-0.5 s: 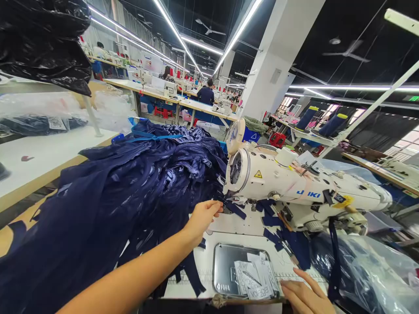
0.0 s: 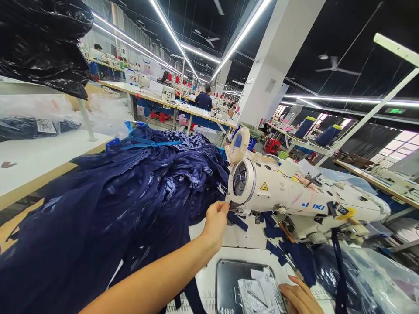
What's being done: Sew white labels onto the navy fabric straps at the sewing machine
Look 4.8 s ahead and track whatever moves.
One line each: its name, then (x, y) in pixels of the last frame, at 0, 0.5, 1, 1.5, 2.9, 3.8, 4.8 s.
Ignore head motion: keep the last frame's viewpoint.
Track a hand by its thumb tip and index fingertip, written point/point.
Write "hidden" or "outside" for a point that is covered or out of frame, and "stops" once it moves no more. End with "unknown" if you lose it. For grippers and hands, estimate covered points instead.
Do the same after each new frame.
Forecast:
navy sewing thread: (228, 204) (211, 238) (225, 189) hidden (224, 195) (238, 249) (222, 226)
left hand: (232, 201)/(230, 208) (211, 238)/(209, 243) (225, 191)/(225, 195) (187, 177)/(190, 160) (226, 198)/(231, 199) (225, 268)/(227, 271) (216, 219)/(223, 208)
right hand: (290, 299)/(279, 292) (286, 296)/(278, 287) (288, 298)/(279, 287) (288, 300)/(280, 287) (291, 297)/(283, 285) (250, 248)/(243, 242) (225, 237)/(224, 245)

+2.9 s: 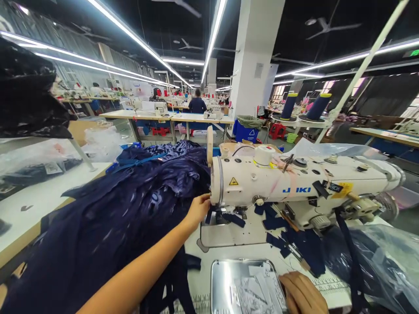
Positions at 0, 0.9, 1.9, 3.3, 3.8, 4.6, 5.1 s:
metal thread snips: (297, 254) (297, 254) (297, 254) (297, 254) (297, 254) (297, 254) (295, 239)
navy sewing thread: (211, 198) (227, 251) (213, 229) (218, 247) (231, 244) (223, 230) (220, 233)
left hand: (212, 201)/(219, 200) (217, 272)/(219, 275) (208, 223)/(214, 211) (213, 238)/(212, 236) (215, 235)/(217, 240) (220, 229)/(221, 233) (218, 232)/(218, 237)
right hand: (290, 294)/(280, 282) (235, 249)/(232, 243) (214, 241)/(217, 248) (219, 259)/(222, 269) (246, 244)/(247, 249) (297, 251)/(299, 255) (300, 247)/(301, 252)

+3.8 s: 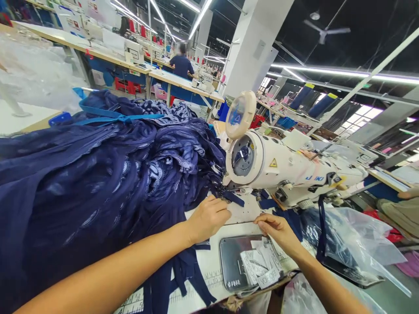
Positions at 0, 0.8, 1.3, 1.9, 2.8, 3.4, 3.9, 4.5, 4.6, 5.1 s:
metal thread snips: (292, 224) (292, 224) (287, 216) (252, 221) (242, 216) (264, 211) (280, 223) stops
navy sewing thread: (242, 222) (235, 209) (230, 212) (230, 213) (231, 212) (231, 213) (228, 200) (237, 212) (232, 208) (236, 210)
left hand: (229, 214)/(227, 219) (234, 208)/(232, 212) (229, 211)/(227, 216) (228, 211)/(226, 215) (230, 212)/(226, 215) (229, 213)/(227, 217) (218, 193)/(219, 196) (232, 218)/(235, 223) (223, 213)/(227, 216) (226, 212)/(227, 214)
right hand: (258, 222)/(253, 226) (287, 226)/(287, 228) (291, 222)/(289, 226) (251, 225)/(251, 225) (243, 222)/(246, 221) (262, 213)/(262, 206) (241, 210)/(235, 212) stops

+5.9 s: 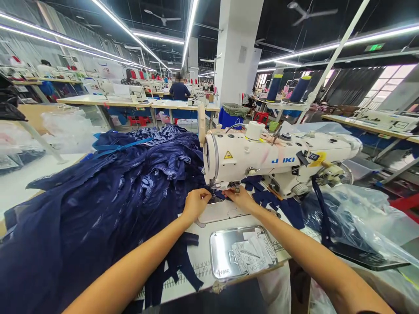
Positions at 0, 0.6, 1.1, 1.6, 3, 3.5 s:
left hand: (210, 196)/(213, 199) (214, 192)/(213, 196) (215, 190)/(213, 192) (216, 189)/(214, 192) (213, 190)/(213, 192) (213, 192)/(212, 191)
right hand: (224, 192)/(222, 194) (216, 191)/(213, 193) unknown

